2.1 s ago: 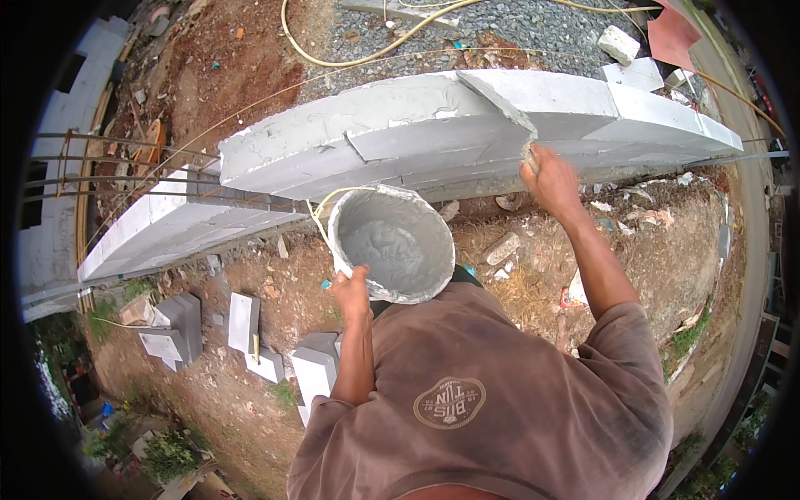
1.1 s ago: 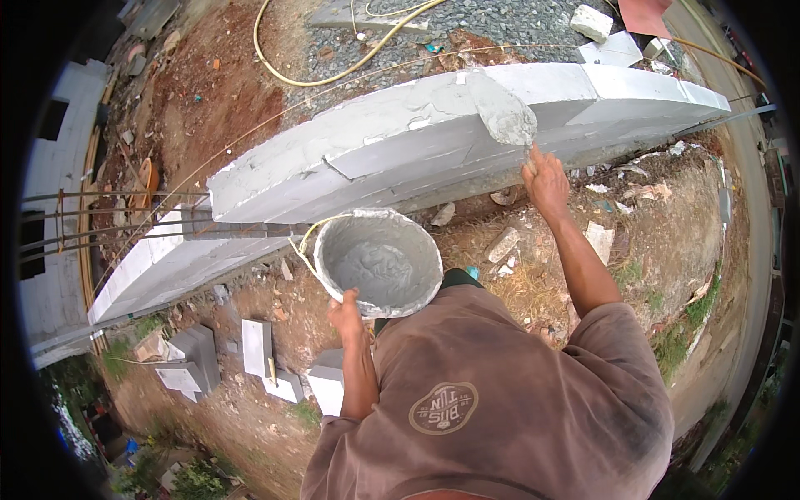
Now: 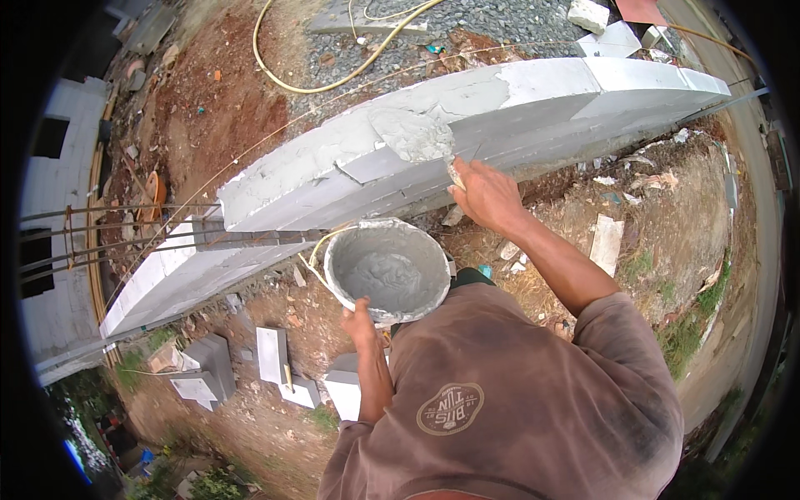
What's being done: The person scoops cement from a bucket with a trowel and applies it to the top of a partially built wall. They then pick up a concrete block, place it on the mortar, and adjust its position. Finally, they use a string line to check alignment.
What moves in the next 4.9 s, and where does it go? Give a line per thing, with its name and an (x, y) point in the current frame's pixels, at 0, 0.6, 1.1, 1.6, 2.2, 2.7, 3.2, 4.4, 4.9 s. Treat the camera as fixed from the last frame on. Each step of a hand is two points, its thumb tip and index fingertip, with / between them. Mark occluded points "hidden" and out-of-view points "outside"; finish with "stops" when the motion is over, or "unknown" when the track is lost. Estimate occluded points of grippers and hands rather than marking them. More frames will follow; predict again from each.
white mortar bucket: (386, 271) (384, 268) (388, 263) (395, 252) (389, 257) (375, 263) (357, 266) (319, 282) (304, 291)
mortar-covered trowel: (425, 142) (427, 174) (419, 249) (455, 195) (456, 112) (441, 109) (434, 138) (340, 247) (280, 173)
left hand: (364, 297)/(360, 300) (361, 297)/(358, 298) (375, 285)/(374, 288) (372, 278)/(370, 281) (367, 283)/(365, 283) (357, 286)/(355, 289) (337, 290)/(337, 291) (314, 300)/(315, 300) (300, 311)/(301, 308)
right hand: (462, 187)/(467, 156) (454, 215)/(459, 190) (438, 259)/(447, 255) (493, 219)/(492, 225) (488, 152)/(492, 132) (468, 147)/(475, 125) (460, 177)/(464, 151) (369, 262)/(377, 266) (305, 181)/(307, 158)

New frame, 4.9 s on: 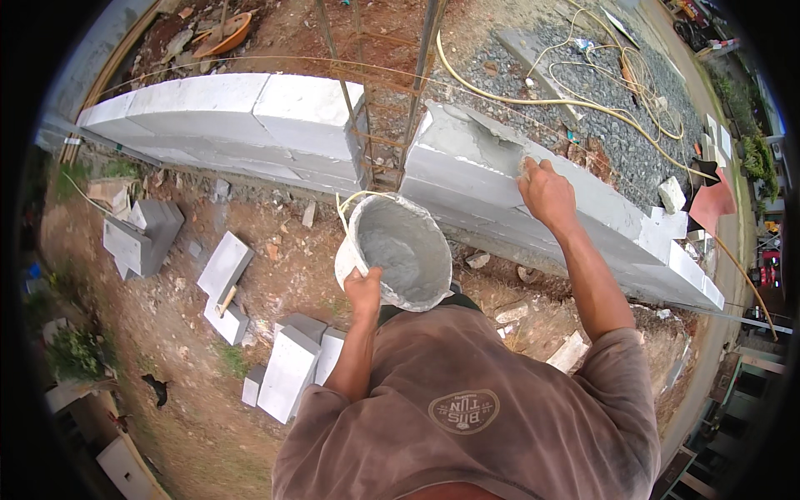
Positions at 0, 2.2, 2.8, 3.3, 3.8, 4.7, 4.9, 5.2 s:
white mortar bucket: (395, 252) (521, 297) (551, 311) (561, 315) (577, 327) (563, 345) (562, 351) (562, 351)
mortar-covered trowel: (498, 150) (610, 250) (635, 245) (635, 259) (587, 390) (562, 370) (562, 366) (566, 373)
left hand: (376, 270)/(377, 267) (437, 300)/(427, 291) (475, 312)/(469, 307) (491, 313)/(481, 308) (529, 319)/(527, 318) (532, 337)/(524, 333) (517, 323)/(508, 318) (481, 313)/(472, 313)
right hand: (523, 181)/(531, 165) (594, 282)/(607, 275) (636, 279)/(644, 264) (628, 290)/(636, 281) (572, 402)/(571, 402) (552, 383)/(547, 384) (555, 376)/(552, 378) (555, 383)/(549, 387)

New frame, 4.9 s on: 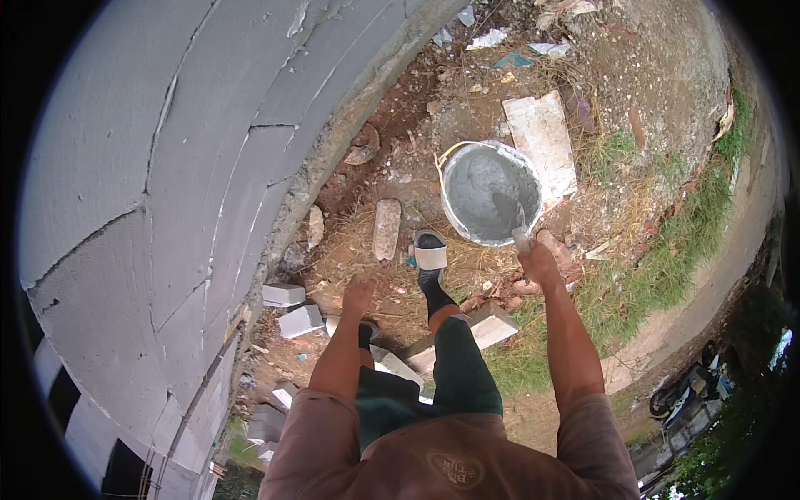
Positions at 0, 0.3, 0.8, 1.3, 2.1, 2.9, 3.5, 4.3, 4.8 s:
mortar-covered trowel: (518, 222) (524, 247) (524, 247) (524, 247) hidden hidden hidden hidden hidden
long white concrete block: (331, 461) (331, 461) (331, 461) (331, 461) (331, 461) (331, 461) (331, 461) (377, 440) (364, 452)
left hand: (374, 280)/(368, 279) (312, 365)/(311, 370) (269, 383)/(275, 382) (323, 413)/(329, 414) (502, 408)/(512, 401) (462, 436)/(467, 428) (399, 439)/(406, 428) (371, 426)/(383, 411) (332, 437)/(349, 439)
right hand: (519, 254)/(527, 245) (504, 306)/(515, 297) (462, 343)/(479, 329) (449, 332)/(465, 320) (302, 311)/(309, 300) (273, 393)/(268, 384) (308, 438)/(299, 429) (346, 421)/(336, 415) (357, 445)/(343, 437)

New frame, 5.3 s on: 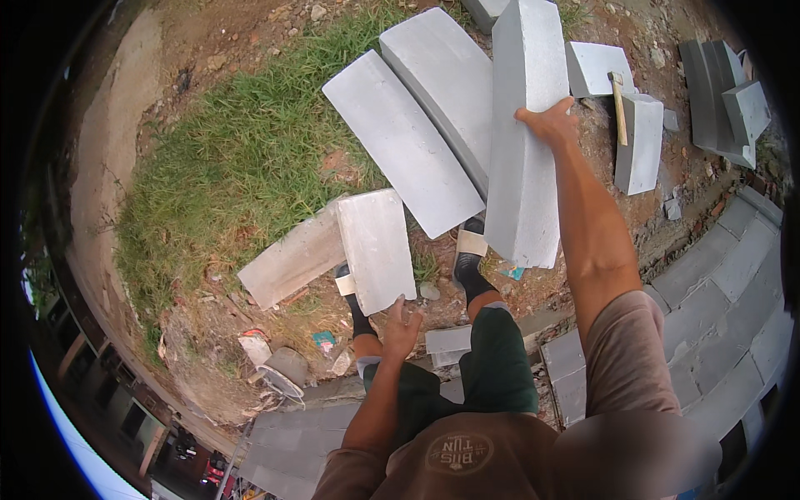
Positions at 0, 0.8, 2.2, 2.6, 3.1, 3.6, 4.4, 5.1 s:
long white concrete block: (528, 131) (477, 413) outside outside outside outside outside outside
left hand: (421, 314)/(402, 299) (280, 365)/(283, 359) outside outside outside outside outside outside
right hand: (523, 116)/(577, 106) (491, 402)/(563, 380) outside outside outside outside outside outside

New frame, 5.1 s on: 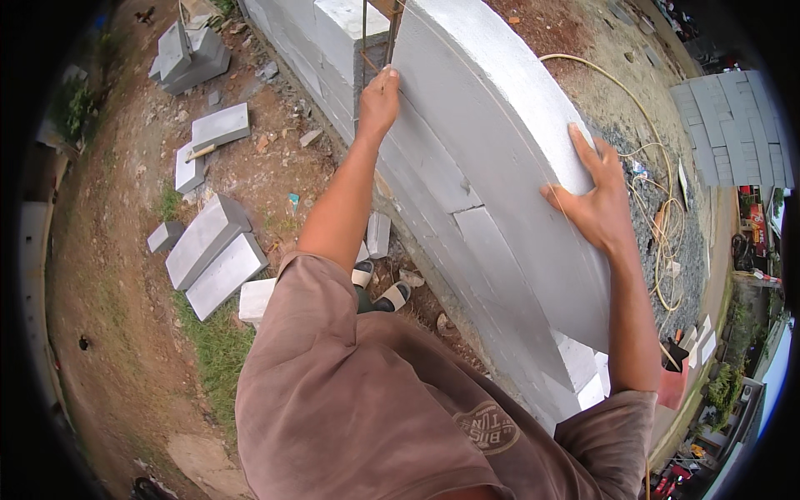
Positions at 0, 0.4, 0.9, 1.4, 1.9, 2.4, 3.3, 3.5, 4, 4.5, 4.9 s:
long white concrete block: (512, 150) (519, 143) (534, 167) (537, 174) (534, 174) (535, 178) (545, 184) (518, 177) (542, 185) (535, 195) (533, 194)
left hand: (394, 72)/(390, 70) (390, 74)/(390, 72) (401, 41)/(387, 31) (401, 38)/(391, 28) (395, 35)/(382, 28) (394, 32)/(381, 26) (394, 30)/(380, 26) (393, 31)/(380, 28) (392, 28)/(379, 24) stops
right hand: (551, 195)/(576, 133) (578, 198)/(593, 151) (559, 371)/(562, 353) (559, 337)/(570, 326) (560, 332)/(571, 319) (559, 329)/(570, 320) (574, 345)/(620, 323) (576, 366)/(634, 349) (567, 339)/(599, 315) (548, 331)/(560, 315) (553, 327)/(548, 315)

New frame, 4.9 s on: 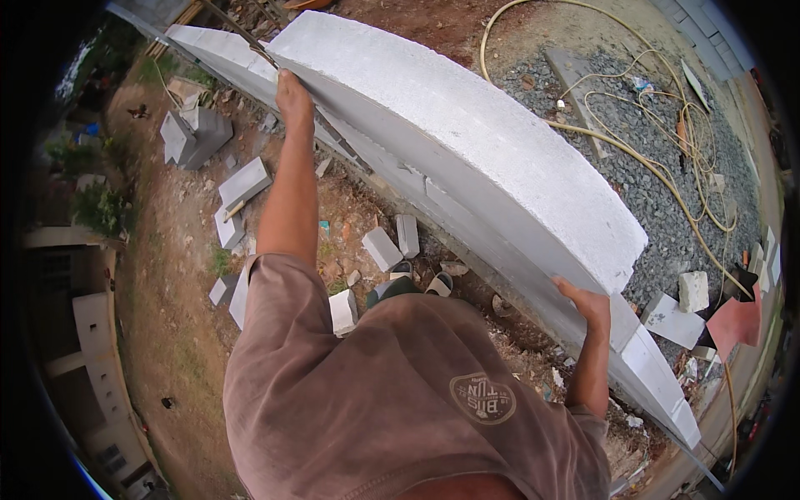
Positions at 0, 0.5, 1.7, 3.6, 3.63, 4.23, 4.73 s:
long white concrete block: (472, 147) (469, 144) (472, 145) (497, 142) (505, 151) (475, 147) (474, 149)
left hand: (285, 72)/(288, 68) (285, 71)/(290, 70) (265, 71)/(286, 73) (295, 41)/(304, 45) (290, 43)/(298, 47) (272, 63)/(282, 64) (275, 62)/(284, 64)
right hand: (557, 282)/(561, 271) (555, 289)/(567, 271) (551, 291)/(566, 265) (552, 279)/(605, 219) (558, 284)/(606, 218) (549, 280)/(591, 238) (549, 279)/(575, 250)

